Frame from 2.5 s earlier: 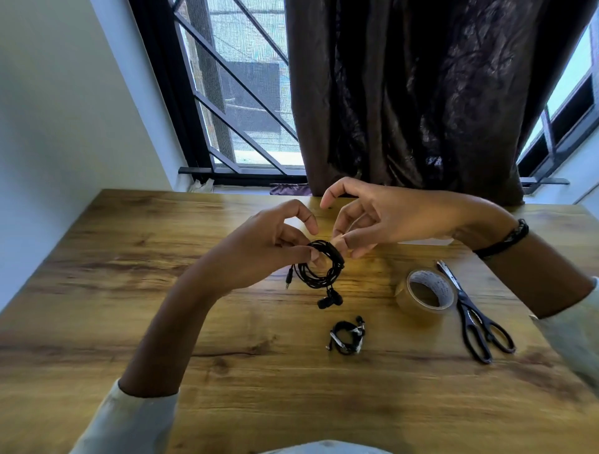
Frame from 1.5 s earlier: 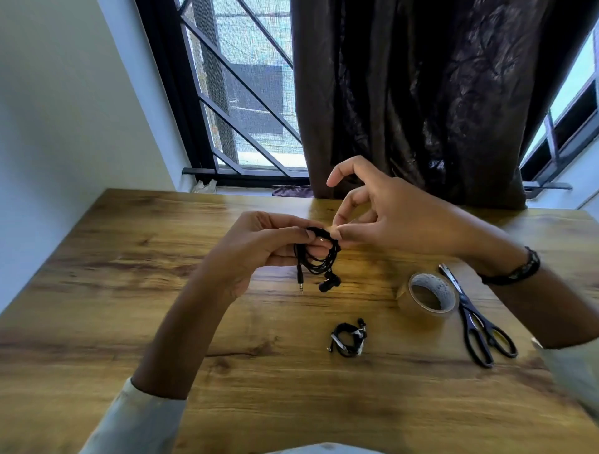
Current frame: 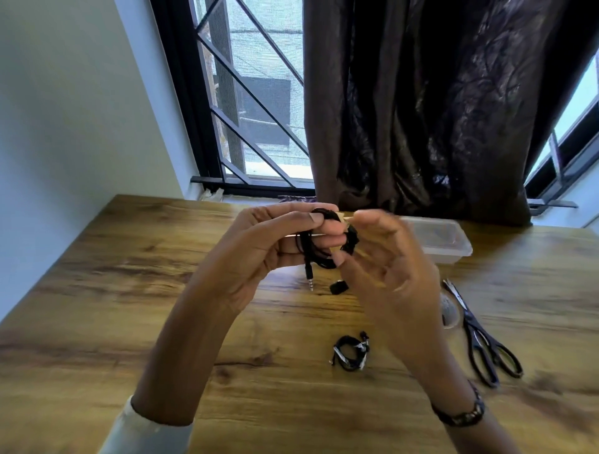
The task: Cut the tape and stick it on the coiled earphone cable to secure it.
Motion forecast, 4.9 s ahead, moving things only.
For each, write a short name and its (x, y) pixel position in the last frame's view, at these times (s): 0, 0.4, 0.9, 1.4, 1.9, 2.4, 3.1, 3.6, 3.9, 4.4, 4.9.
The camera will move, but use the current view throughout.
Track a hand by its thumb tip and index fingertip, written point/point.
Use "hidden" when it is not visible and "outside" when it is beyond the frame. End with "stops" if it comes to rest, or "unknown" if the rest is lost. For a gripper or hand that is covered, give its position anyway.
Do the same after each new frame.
coiled black earphones: (326, 243) (333, 252) (342, 255) (341, 256) (348, 260) (350, 259) (318, 286) (302, 321) (302, 320) (313, 324) (306, 320)
small strip of brown tape: (343, 225) (349, 232) (349, 227) (350, 223) (351, 220) (350, 222) (324, 268) (305, 306) stops
left hand: (317, 218)/(336, 210) (325, 225)/(345, 217) (332, 225)/(349, 222) (357, 220)/(358, 221) (347, 228)/(358, 218) (350, 232)/(357, 225) (307, 280)/(308, 271) (292, 313)/(293, 304) (292, 314)/(293, 304) (315, 304)/(314, 293) (403, 310)/(404, 297)
right hand: (338, 254)/(357, 215) (346, 250)/(355, 220) (365, 237)/(361, 220) (363, 229)/(355, 218) (359, 229)/(361, 210) (358, 233)/(358, 212) (333, 276)/(335, 261) (314, 313)/(312, 306) (315, 311)/(313, 305) (367, 303)/(366, 293) (415, 325)/(421, 309)

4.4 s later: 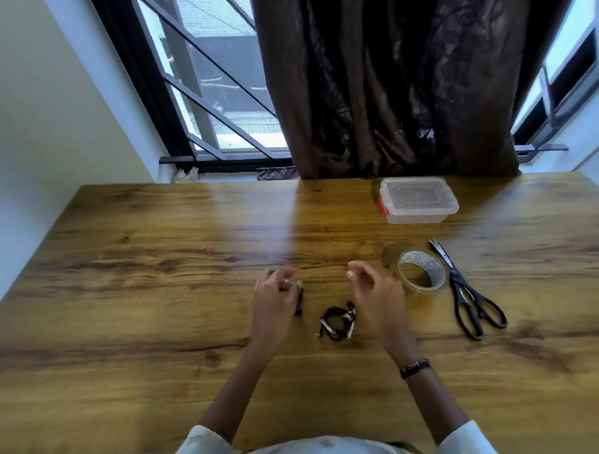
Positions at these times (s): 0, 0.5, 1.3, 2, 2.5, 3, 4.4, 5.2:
brown tape roll: (419, 272) (418, 274) (418, 290) (419, 294) (417, 295) (418, 299) (433, 312) (434, 311)
left hand: (298, 280)/(296, 269) (387, 276)/(388, 263) (418, 265)/(413, 253) (418, 264)/(415, 264) (415, 250)/(409, 253) (418, 256)/(414, 257) (448, 264)/(441, 268) (447, 265)/(439, 268)
right hand: (350, 275)/(349, 264) (401, 290)/(406, 273) (426, 287)/(415, 283) (427, 293)/(419, 287) (427, 300)/(417, 294) (429, 310)/(419, 299) (461, 306)/(484, 307) (476, 304)/(485, 311)

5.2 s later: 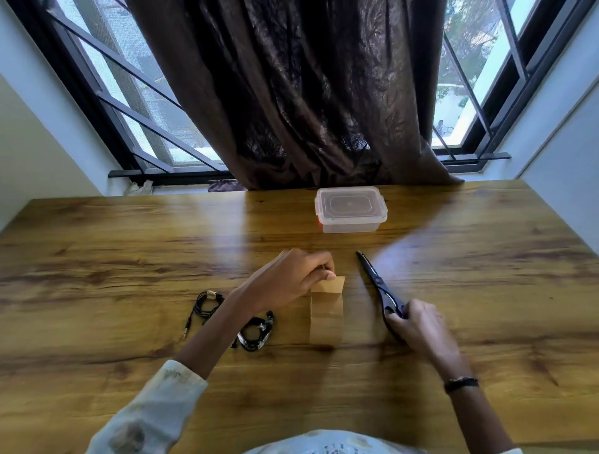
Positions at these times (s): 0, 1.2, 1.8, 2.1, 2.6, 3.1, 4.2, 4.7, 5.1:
black scissors: (386, 296) (401, 293) (390, 292) (390, 292) (389, 290) (389, 287) (393, 282) (389, 299) (388, 297)
small strip of brown tape: hidden hidden hidden hidden hidden hidden (334, 264) (325, 249) (323, 249)
left hand: (336, 273)/(333, 276) (332, 271)/(331, 274) (335, 271)/(338, 266) (335, 271)/(338, 266) (334, 270)/(339, 266) (332, 270)/(339, 266) (330, 260)/(339, 257) (320, 246)/(326, 243) (316, 257)/(319, 247)
right hand: (392, 312)/(402, 319) (424, 337)/(431, 295) (415, 332)/(421, 288) (413, 324)/(423, 287) (409, 316)/(424, 285) (407, 317)/(428, 283) (409, 305)/(438, 279) (401, 332)/(419, 318) (397, 327)/(414, 320)

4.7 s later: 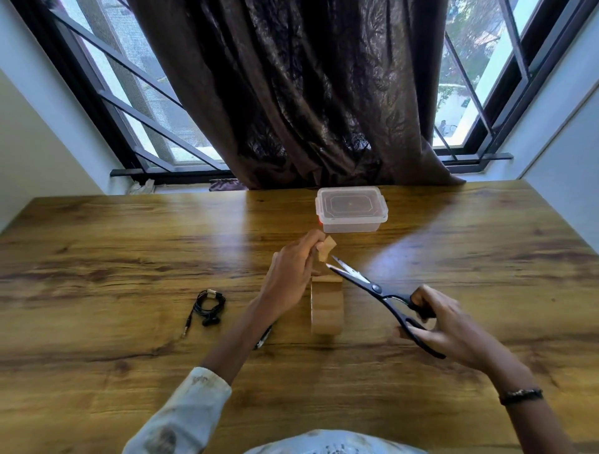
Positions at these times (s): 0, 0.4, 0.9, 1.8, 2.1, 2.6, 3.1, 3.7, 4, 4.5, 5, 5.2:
coiled black and white earphones: (264, 337) (264, 337) (264, 337) (264, 337) (264, 337) (264, 337) (264, 337) (264, 337) (264, 337) (264, 337) (252, 331) (254, 331)
brown tape roll: (327, 307) (327, 307) (327, 307) (329, 322) (350, 289) (341, 280) stops
small strip of brown tape: (325, 248) (323, 249) (321, 251) (319, 248) (291, 246) (295, 264) (268, 278) (238, 281) (233, 282) (255, 277) (264, 285) (262, 285)
left hand: (320, 245)/(326, 242) (316, 256)/(319, 246) (314, 259)/(317, 248) (312, 257)/(313, 245) (288, 244)/(289, 245) (290, 263)/(297, 266) (259, 276)/(272, 277) (228, 276)/(239, 278) (225, 276)/(231, 277) (228, 299)/(228, 298) (251, 320)/(257, 306) (251, 319)/(256, 304)
right hand: (400, 332)/(419, 318) (397, 327)/(414, 320) (386, 327)/(408, 320) (328, 351)/(326, 327) (340, 319)/(340, 299) (331, 266)/(328, 256) (278, 255)/(269, 249) (241, 263)/(241, 249) (235, 266)/(237, 248) (258, 263)/(266, 249) (269, 272)/(276, 257) (267, 272)/(274, 257)

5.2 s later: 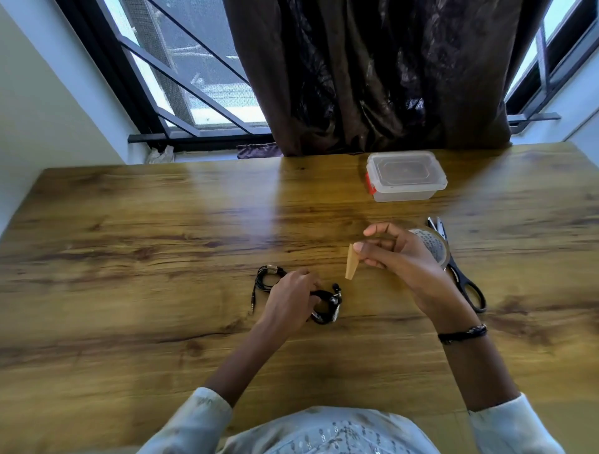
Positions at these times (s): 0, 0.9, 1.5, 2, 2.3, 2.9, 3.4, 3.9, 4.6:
coiled black and white earphones: (325, 305) (334, 260) (334, 254) (338, 263) (339, 264) (339, 260) (332, 259) (327, 259) (313, 264)
small strip of brown tape: (352, 261) (337, 220) (331, 218) (334, 221) (337, 221) (337, 219) (334, 220) (326, 226) (320, 236)
left hand: (320, 294)/(321, 278) (332, 247)/(333, 237) (334, 237)/(333, 228) (338, 242)/(339, 232) (335, 240)/(342, 229) (326, 249)/(338, 224) (319, 235)/(325, 220) (315, 240)/(330, 234) (313, 232)/(320, 225)
right hand: (358, 247)/(362, 231) (340, 210)/(340, 202) (340, 212)/(332, 212) (341, 218)/(333, 219) (344, 217)/(337, 219) (344, 212)/(339, 213) (341, 215)/(336, 213) (332, 222)/(330, 214) (320, 243)/(337, 223)

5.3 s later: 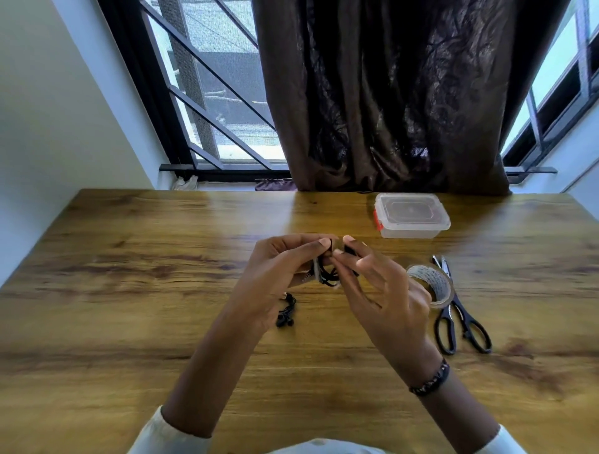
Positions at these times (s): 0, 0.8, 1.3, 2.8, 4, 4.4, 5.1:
coiled black and white earphones: (329, 266) (339, 262) (344, 263) (345, 258) (348, 265) stops
small strip of brown tape: (337, 246) (340, 241) (347, 239) (345, 232) (347, 232) (343, 237) (345, 237)
left hand: (326, 244)/(337, 241) (330, 237)/(339, 231) (344, 238)/(346, 222) (341, 233)/(342, 222) (345, 237)/(344, 212) (331, 238)/(341, 225) (339, 237)/(345, 230)
right hand: (334, 267)/(357, 253) (341, 252)/(344, 221) (346, 243)/(346, 221) (355, 236)/(355, 215) (359, 238)/(357, 215) (355, 240)/(353, 217) (356, 240)/(353, 222)

